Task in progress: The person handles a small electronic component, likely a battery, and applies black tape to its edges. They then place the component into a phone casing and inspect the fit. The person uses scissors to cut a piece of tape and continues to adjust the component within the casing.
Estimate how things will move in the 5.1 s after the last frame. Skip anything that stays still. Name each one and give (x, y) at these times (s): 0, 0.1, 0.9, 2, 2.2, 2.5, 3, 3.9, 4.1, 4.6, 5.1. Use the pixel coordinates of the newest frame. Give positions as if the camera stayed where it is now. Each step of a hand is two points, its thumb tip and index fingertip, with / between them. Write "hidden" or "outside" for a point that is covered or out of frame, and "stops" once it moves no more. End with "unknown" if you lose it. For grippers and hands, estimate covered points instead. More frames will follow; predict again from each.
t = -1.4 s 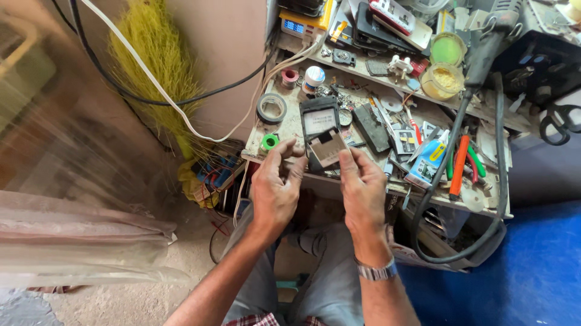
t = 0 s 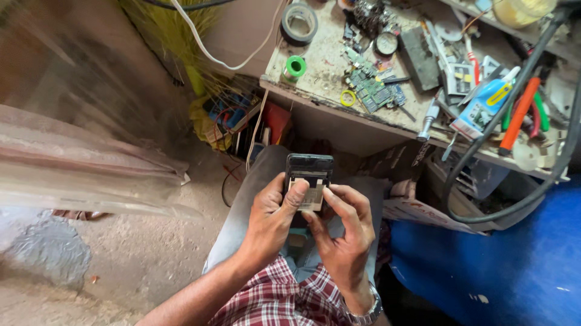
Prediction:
small taped phone battery: (307, 195) (306, 197) (303, 213) (303, 212) (302, 212) (303, 212) (301, 212) stops
black phone casing: (307, 188) (306, 192) (303, 210) (303, 210) (302, 210) (302, 210) (301, 210) (299, 210) (299, 211) stops
left hand: (302, 185)/(312, 184) (301, 189)/(311, 187) (299, 206)/(308, 206) (296, 204)/(307, 208) (296, 204)/(307, 208) (295, 205)/(307, 208) (296, 204)/(306, 208) (295, 204)/(303, 206) (296, 207)/(303, 207) stops
right hand: (305, 212)/(325, 190) (304, 215)/(323, 193) (301, 228)/(322, 207) (301, 228)/(320, 206) (301, 228)/(319, 206) (300, 228)/(320, 206) (299, 228)/(319, 207) (301, 229)/(316, 207) stops

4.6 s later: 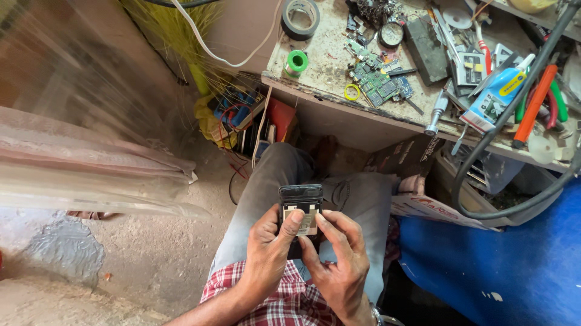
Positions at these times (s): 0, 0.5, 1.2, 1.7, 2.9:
small taped phone battery: (301, 220) (301, 221) (303, 220) (307, 219) (373, 209)
black phone casing: (300, 219) (300, 220) (301, 218) (304, 216) (322, 181)
left hand: (297, 214)/(305, 215) (296, 213)/(305, 215) (301, 217)/(306, 213) (308, 226)/(308, 206) (321, 172)/(332, 169)
right hand: (302, 238)/(319, 216) (300, 239)/(319, 216) (300, 238)/(323, 214) (300, 236)/(326, 208) (357, 212)/(355, 203)

